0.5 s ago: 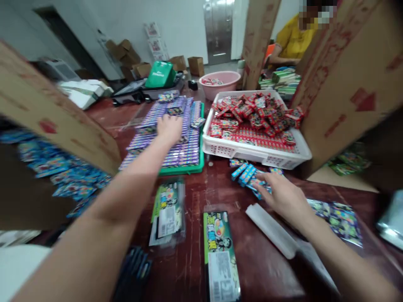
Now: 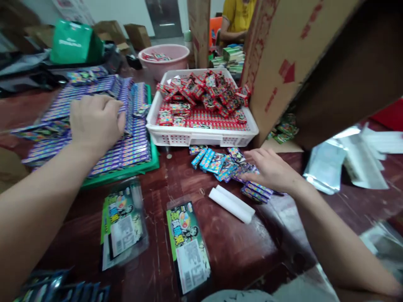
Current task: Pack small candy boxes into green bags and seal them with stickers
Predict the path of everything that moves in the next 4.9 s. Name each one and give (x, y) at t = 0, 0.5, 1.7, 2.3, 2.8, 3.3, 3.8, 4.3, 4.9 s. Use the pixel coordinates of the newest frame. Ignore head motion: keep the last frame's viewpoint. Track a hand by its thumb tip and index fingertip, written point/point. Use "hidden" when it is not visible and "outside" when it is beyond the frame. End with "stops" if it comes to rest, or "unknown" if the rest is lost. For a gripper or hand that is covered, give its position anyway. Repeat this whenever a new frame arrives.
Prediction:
small blue candy box: hidden (210, 164) (237, 251) (234, 245) (234, 245) (234, 245) (234, 245) (234, 245) (243, 249)
small purple candy box: hidden (258, 199) (256, 243) stops
small red candy box: hidden hidden hidden hidden hidden (269, 129) (287, 183) (302, 228) (297, 240)
small green candy box: hidden hidden hidden hidden (311, 175) (306, 230) (316, 230) (322, 236) hidden
left hand: (134, 117)/(130, 113) (206, 167)/(220, 156) (258, 253)/(259, 208) (248, 119)/(246, 113) unknown
right hand: (241, 179)/(240, 157) (271, 216)/(255, 194) (294, 222)/(290, 184) (259, 134)/(256, 121) (317, 191)/(313, 179) (315, 249)/(304, 208) (332, 230)/(340, 231) (316, 249)/(315, 219) (287, 278)/(284, 218)

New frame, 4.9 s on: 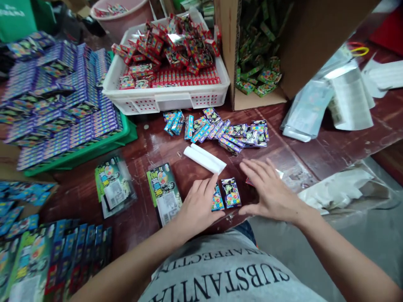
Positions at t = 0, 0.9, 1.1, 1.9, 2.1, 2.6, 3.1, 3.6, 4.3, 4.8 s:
green printed candy bag: (165, 194) (165, 194) (165, 194) (184, 205) (185, 207) (191, 206) (194, 205) (193, 205) (167, 206) (165, 209)
small purple candy box: (231, 192) (232, 195) (231, 197) (225, 199) (224, 200) (221, 201) hidden hidden hidden hidden
small red candy box: (251, 180) (246, 194) hidden hidden hidden (234, 201) (227, 198) hidden hidden hidden
small green candy box: hidden hidden hidden (258, 189) (256, 189) (249, 194) (243, 198) (225, 195) (197, 189) hidden
left hand: (224, 211)/(221, 174) (214, 222)/(214, 183) (169, 218)/(194, 199) (205, 221)/(189, 189) (205, 221)/(191, 188) (208, 225)/(198, 186) (214, 222)/(203, 185) (215, 222)/(203, 186) (194, 211)/(178, 183) (155, 185)/(158, 176)
right hand: (240, 210)/(240, 165) (245, 219)/(236, 177) (236, 231)/(221, 187) (219, 212)/(212, 188) (217, 216)/(209, 193) (228, 216)/(218, 190) (237, 215)/(224, 187) (237, 209)/(225, 185) (212, 200)/(189, 179) (181, 178)/(164, 159)

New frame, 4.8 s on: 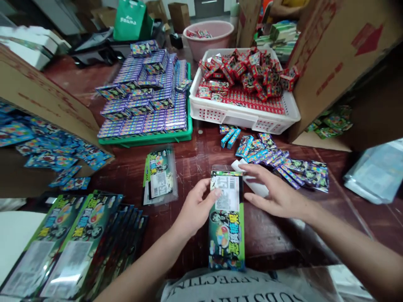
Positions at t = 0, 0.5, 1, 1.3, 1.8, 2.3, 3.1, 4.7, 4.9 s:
green printed candy bag: (227, 219) (226, 223) (228, 221) (231, 223) (232, 211) (232, 211) (232, 211) (246, 227) (251, 235)
curled white sticker sheet: (251, 178) (251, 178) (251, 178) (251, 178) (245, 176) (247, 170) (250, 192) hidden hidden
left hand: (221, 190)/(219, 181) (219, 200)/(218, 192) (223, 189)/(222, 189) (226, 197)/(225, 194) (249, 190)/(247, 177) (237, 176)/(233, 164) (242, 175)/(241, 175) (232, 194)/(235, 192) (236, 198)/(238, 196)
right hand: (250, 193)/(241, 169) (238, 198)/(234, 190) (237, 188)/(238, 191) (245, 196)/(240, 196) (268, 185)/(270, 177) (282, 178)/(284, 170) (255, 179)/(249, 174) (361, 200)/outside (267, 196)/(265, 159)

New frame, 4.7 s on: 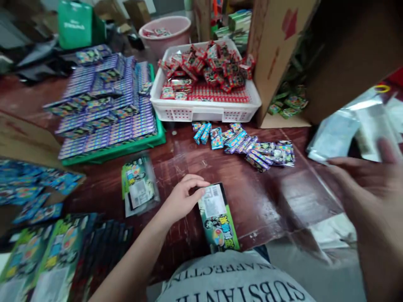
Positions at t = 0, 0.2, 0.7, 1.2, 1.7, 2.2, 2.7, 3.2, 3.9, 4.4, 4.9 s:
green printed candy bag: (218, 218) (215, 225) (211, 222) (198, 184) (210, 225) (207, 223) (199, 234) (202, 237) (198, 257) outside outside
stack of filled green bags: (72, 260) (72, 260) (72, 260) (72, 260) (72, 260) (72, 260) (72, 260) (72, 260) (72, 260) (72, 260) outside
left hand: (207, 190)/(210, 188) (209, 194)/(212, 190) (210, 193)/(212, 190) (179, 179)/(171, 167) (206, 210)/(199, 192) (198, 196)/(198, 189) (199, 199)/(201, 199) (202, 203)/(204, 201) (200, 219)/(204, 212) outside outside
right hand: (305, 172)/(339, 138) (229, 186)/(226, 151) (218, 190)/(210, 163) (243, 185)/(260, 161) (227, 195)/(233, 165) (225, 197)/(235, 168) (212, 195)/(222, 161) (221, 199)/(222, 165) (212, 217)/(212, 206) (129, 236)/(129, 217) (53, 252)/(57, 233)

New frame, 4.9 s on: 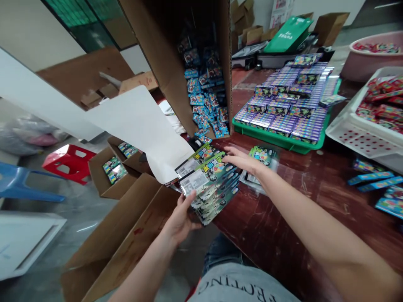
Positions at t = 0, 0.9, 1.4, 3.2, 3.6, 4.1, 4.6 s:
stack of filled green bags: (211, 186) (270, 248) (274, 242) (156, 153) (165, 158) (167, 154) (167, 154)
left hand: (195, 191)/(196, 189) (232, 236)/(228, 222) (246, 255)/(256, 211) (153, 177)/(152, 170) (156, 177)/(143, 168) (154, 170)/(154, 166) (159, 169)/(150, 158)
right hand: (222, 159)/(221, 151) (275, 226)/(264, 218) (309, 205)/(288, 187) (154, 160)/(126, 136) (170, 165)/(153, 152) (179, 162)/(162, 143) (223, 178)/(206, 150)

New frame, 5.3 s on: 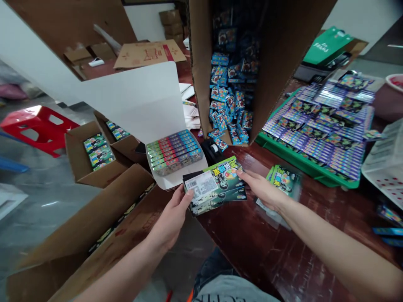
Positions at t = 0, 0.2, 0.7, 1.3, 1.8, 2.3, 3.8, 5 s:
stack of filled green bags: (214, 185) (239, 211) (266, 263) (267, 270) (260, 261) (193, 181) (179, 167) (181, 168)
left hand: (191, 189)/(191, 182) (209, 216)/(205, 198) (228, 224)/(245, 250) (233, 271)/(239, 227) (247, 284)/(237, 222) (173, 200)/(177, 193) (179, 192)/(150, 175) (174, 190)/(155, 172)
right hand: (237, 170)/(230, 171) (269, 190)/(263, 180) (276, 253)/(263, 240) (307, 254)/(281, 221) (277, 299)/(266, 229) (198, 190)/(177, 159) (183, 180)/(177, 175) (182, 193)/(169, 193)

